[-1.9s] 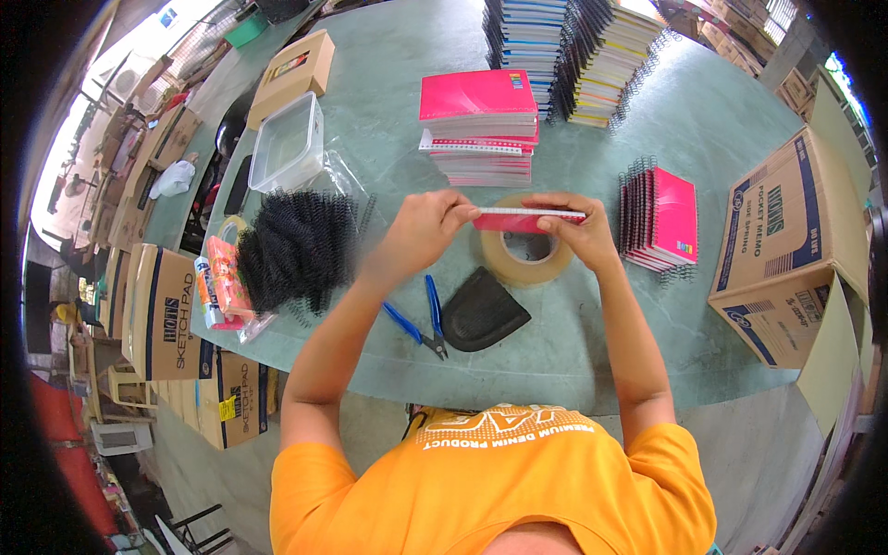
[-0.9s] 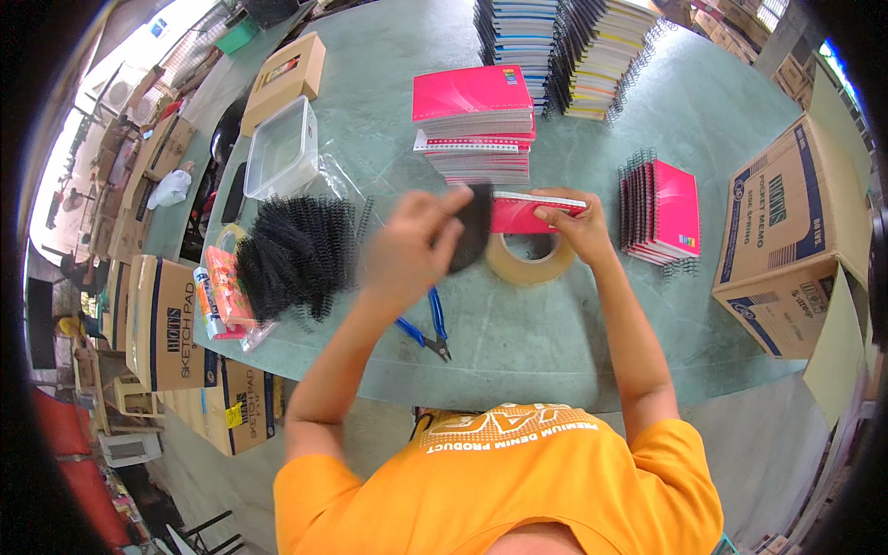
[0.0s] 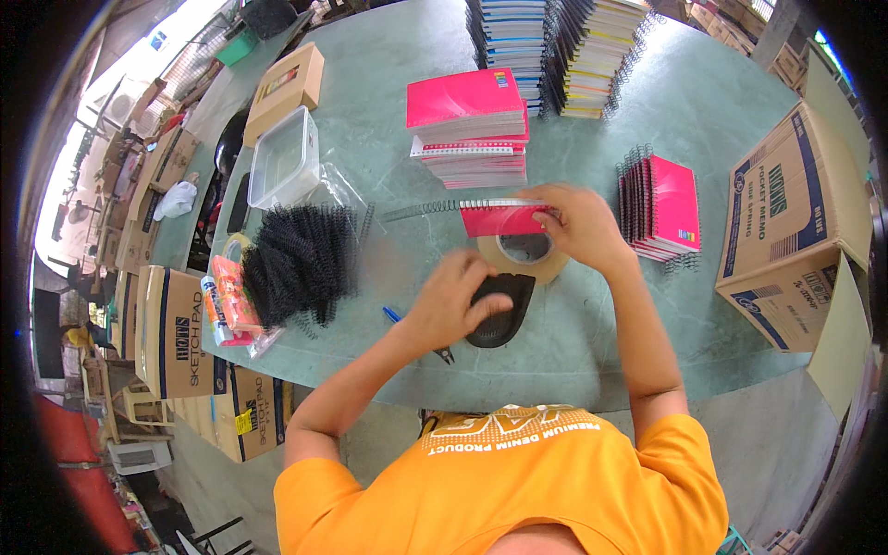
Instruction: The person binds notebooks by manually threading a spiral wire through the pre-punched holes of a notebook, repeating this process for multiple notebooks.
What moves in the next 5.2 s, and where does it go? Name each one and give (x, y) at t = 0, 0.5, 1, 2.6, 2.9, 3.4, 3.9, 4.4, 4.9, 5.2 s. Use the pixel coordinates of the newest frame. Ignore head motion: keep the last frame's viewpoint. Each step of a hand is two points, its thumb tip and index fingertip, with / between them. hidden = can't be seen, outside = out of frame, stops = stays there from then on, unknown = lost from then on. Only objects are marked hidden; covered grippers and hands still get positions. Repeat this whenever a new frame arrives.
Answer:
pink notebook: (511, 219) (498, 222) (491, 221) (497, 217) (494, 219) (518, 222) (526, 224) (540, 224) (556, 218) (506, 220)
black spiral coil: (444, 207) (479, 214) (461, 210) (437, 209) (439, 208) (429, 209) (419, 210) (409, 211) (425, 207) (489, 211)
black rubber pad: (499, 308) (499, 324) (499, 324) (492, 316) (489, 318) (456, 244) (468, 239) (499, 233) (525, 226) (527, 292)
left hand: (493, 298)/(489, 265) (474, 222)/(463, 207) (491, 254)/(469, 239) (489, 304)/(481, 276) (486, 311)/(476, 278) (451, 249)/(437, 206) (451, 234)/(449, 197) (474, 226)/(484, 188) (504, 222)/(514, 189) (518, 285)/(516, 260)
right hand: (535, 219)/(523, 200) (504, 221)/(495, 207) (489, 223)/(492, 206) (492, 210)/(496, 191) (495, 209)/(498, 196) (526, 213)/(526, 199) (531, 223)/(528, 206) (530, 224)/(521, 206) (530, 228)/(519, 212) (526, 229)/(517, 214)

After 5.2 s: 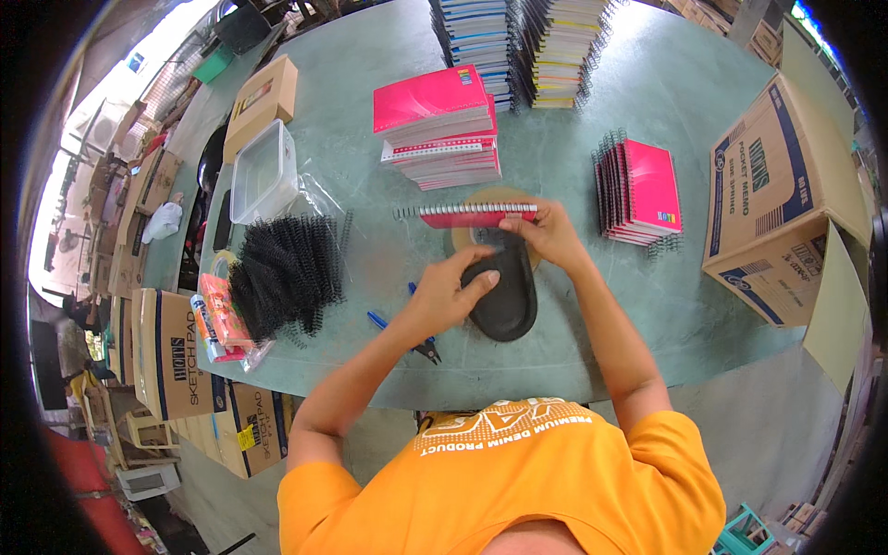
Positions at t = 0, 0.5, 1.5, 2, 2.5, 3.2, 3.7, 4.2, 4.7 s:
pink notebook: (479, 216) (518, 214) (505, 219) (636, 183) (647, 187) stops
black spiral coil: (462, 210) (426, 212) (504, 215) (669, 195) (622, 184) stops
black rubber pad: (504, 287) (499, 320) stops
pink notebook: (429, 97) (429, 97) (429, 97) (429, 97) (429, 97) (427, 98) (479, 200) (477, 213) (474, 213)
black spiral coil: (346, 230) (346, 230) (346, 230) hidden hidden hidden (370, 207) (414, 214) (431, 213)
left hand: (496, 281)/(492, 256) (503, 219)/(510, 201) (489, 218)/(486, 200) (513, 249)/(517, 210) (486, 269)/(488, 247) (429, 280)/(426, 262) (377, 214)/(367, 208) (431, 213)/(427, 205) (436, 218)/(430, 216)
right hand: (501, 224)/(490, 209) (505, 222)/(497, 212) (508, 222)/(503, 205) (645, 140)/(645, 119) (665, 173)/(671, 164) (440, 128)/(423, 112) (495, 186)/(487, 174) (490, 199)/(473, 188) (478, 210)/(463, 202)

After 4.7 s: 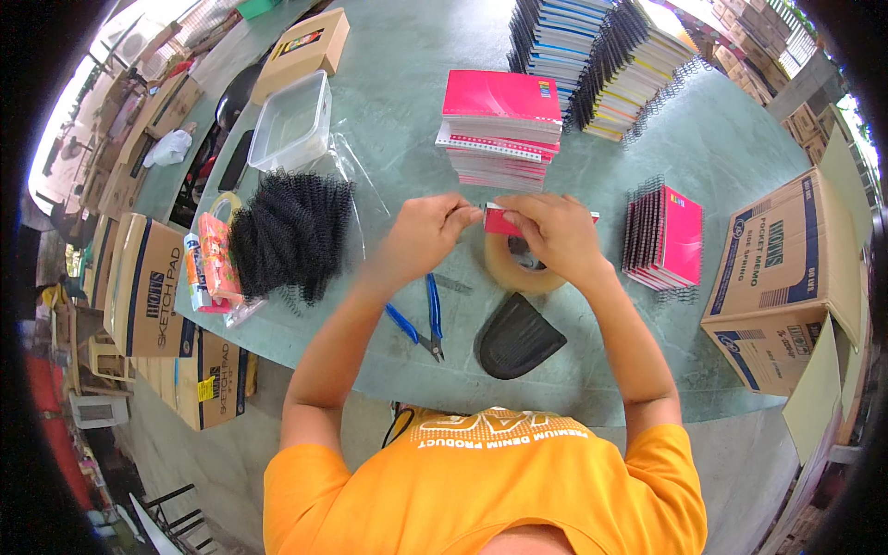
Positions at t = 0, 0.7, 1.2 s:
black spiral coil: (476, 211) (482, 207) (440, 197)
left hand: (475, 216)/(466, 212) (488, 219)/(484, 196) (404, 195)/(407, 184)
right hand: (519, 219)/(506, 208) (498, 208)/(499, 193) (503, 209)/(504, 196)

